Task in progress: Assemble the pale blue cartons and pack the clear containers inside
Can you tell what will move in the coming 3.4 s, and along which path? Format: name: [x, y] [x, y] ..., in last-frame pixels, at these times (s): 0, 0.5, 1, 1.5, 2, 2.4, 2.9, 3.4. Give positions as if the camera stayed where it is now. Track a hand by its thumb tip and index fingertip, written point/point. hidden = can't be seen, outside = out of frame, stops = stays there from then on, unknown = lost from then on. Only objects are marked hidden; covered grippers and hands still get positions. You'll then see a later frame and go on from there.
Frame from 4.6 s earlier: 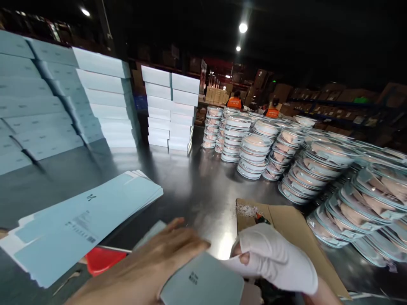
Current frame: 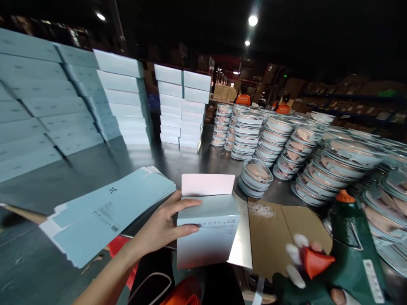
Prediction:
pale blue carton: [207, 227] [212, 228] [214, 229] [216, 227] [213, 228] [210, 228] [228, 148] [216, 165]
pale blue carton: [111, 210] [111, 210] [111, 210] [111, 210] [111, 210] [111, 210] [111, 210] [123, 204]
green hot glue gun: hidden [248, 232] [269, 237] [283, 240] [286, 237] [286, 237] hidden hidden
left hand: [197, 224]/[201, 205] [215, 226]/[216, 206] [211, 225]/[212, 205] [198, 239]/[207, 215] [198, 234]/[191, 205] [195, 227]/[199, 215] [147, 191]/[145, 182] [115, 187]/[106, 185]

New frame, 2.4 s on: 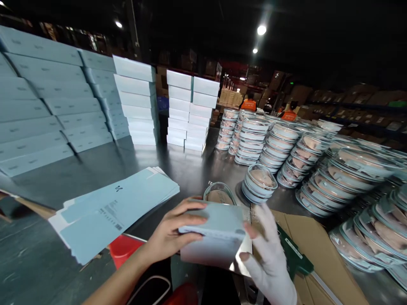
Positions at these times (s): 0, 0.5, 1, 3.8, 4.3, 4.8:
pale blue carton: [213, 235] [233, 153] [220, 170] [227, 174] stops
pale blue carton: [116, 208] [116, 208] [127, 203] [220, 283] [221, 276] [214, 282]
green hot glue gun: [293, 252] hidden hidden hidden hidden [311, 266]
left hand: [199, 232]/[203, 220] [153, 193]/[151, 183] [121, 186]/[113, 184] [203, 287]/[212, 258] [209, 293]/[218, 262] [196, 279]/[204, 253]
right hand: [246, 250]/[250, 224] [230, 172]/[243, 161] [221, 168]/[224, 164] unknown

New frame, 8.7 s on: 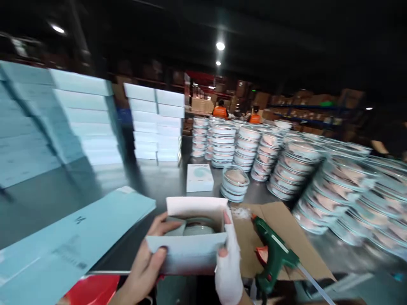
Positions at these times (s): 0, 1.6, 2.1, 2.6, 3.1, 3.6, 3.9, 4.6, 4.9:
pale blue carton: [191, 241] [196, 240] [204, 232] [192, 239] [191, 240] [182, 237] [206, 206] [195, 165] [196, 165]
pale blue carton: [73, 244] [73, 244] [73, 244] [73, 244] [73, 244] [73, 244] [73, 244] [89, 235] [135, 235]
green hot glue gun: [275, 252] hidden hidden hidden [256, 239] stops
left hand: [159, 248]/[175, 230] [198, 235]/[199, 215] [197, 238]/[198, 217] [176, 253]/[184, 227] [173, 250]/[167, 224] [165, 231]/[166, 220] [162, 217]/[157, 197] [82, 208]/[71, 205] [108, 217]/[105, 220]

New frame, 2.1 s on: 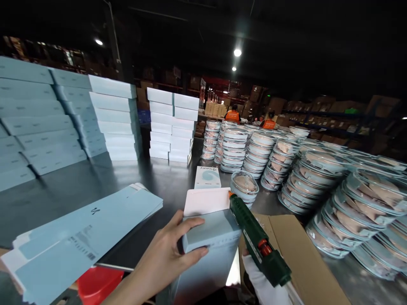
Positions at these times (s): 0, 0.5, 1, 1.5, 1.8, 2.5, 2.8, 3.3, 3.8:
pale blue carton: [209, 241] [197, 247] [195, 248] [186, 243] [213, 213] [204, 169] stops
pale blue carton: [88, 235] [88, 235] [88, 235] [88, 235] [88, 235] [103, 227] [141, 234] [192, 269] [203, 234]
left hand: [201, 246]/[204, 224] [179, 259]/[189, 232] [176, 256]/[173, 228] [170, 234]/[172, 223] [169, 219]/[166, 198] [100, 200]/[92, 197] [120, 213]/[118, 215] [174, 304]/[191, 234] [172, 233]/[188, 206]

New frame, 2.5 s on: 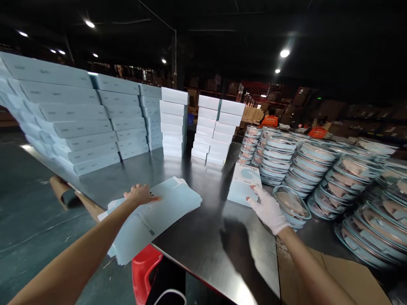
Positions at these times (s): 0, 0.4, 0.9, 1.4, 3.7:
pale blue carton: [155, 213] [193, 241] outside [263, 271] outside
left hand: [156, 190]/[151, 186] [176, 211]/[172, 211] outside/[236, 255] [227, 253]/[235, 221] outside/[230, 287]
right hand: [251, 197]/[251, 186] [245, 242]/[248, 228] [264, 287]/[255, 265] [295, 267]/[286, 232] outside

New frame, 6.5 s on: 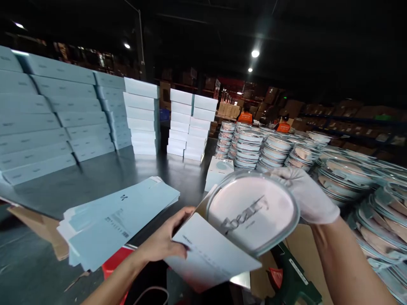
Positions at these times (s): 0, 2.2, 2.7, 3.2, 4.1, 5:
pale blue carton: [210, 250] [209, 236] [212, 236] [209, 232] [199, 226] [218, 160]
green hot glue gun: [293, 275] [241, 239] [265, 236] [281, 260] [286, 269] [286, 269]
left hand: [191, 257]/[201, 217] [213, 232]/[215, 213] [206, 231]/[208, 214] [193, 244]/[202, 222] [184, 213]/[187, 206] [133, 184]/[125, 180]
right hand: [261, 178]/[270, 188] [231, 250]/[230, 237] [264, 250]/[257, 258] [283, 255]/[285, 247] [242, 250]/[249, 220] [220, 172]/[225, 158]

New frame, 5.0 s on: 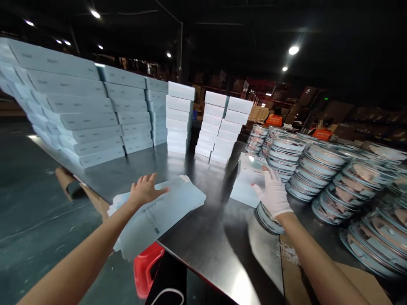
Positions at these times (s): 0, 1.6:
pale blue carton: [251, 170] [268, 178]
pale blue carton: [160, 210] [257, 257]
left hand: [166, 184]/[160, 178] [225, 229]/[229, 205]

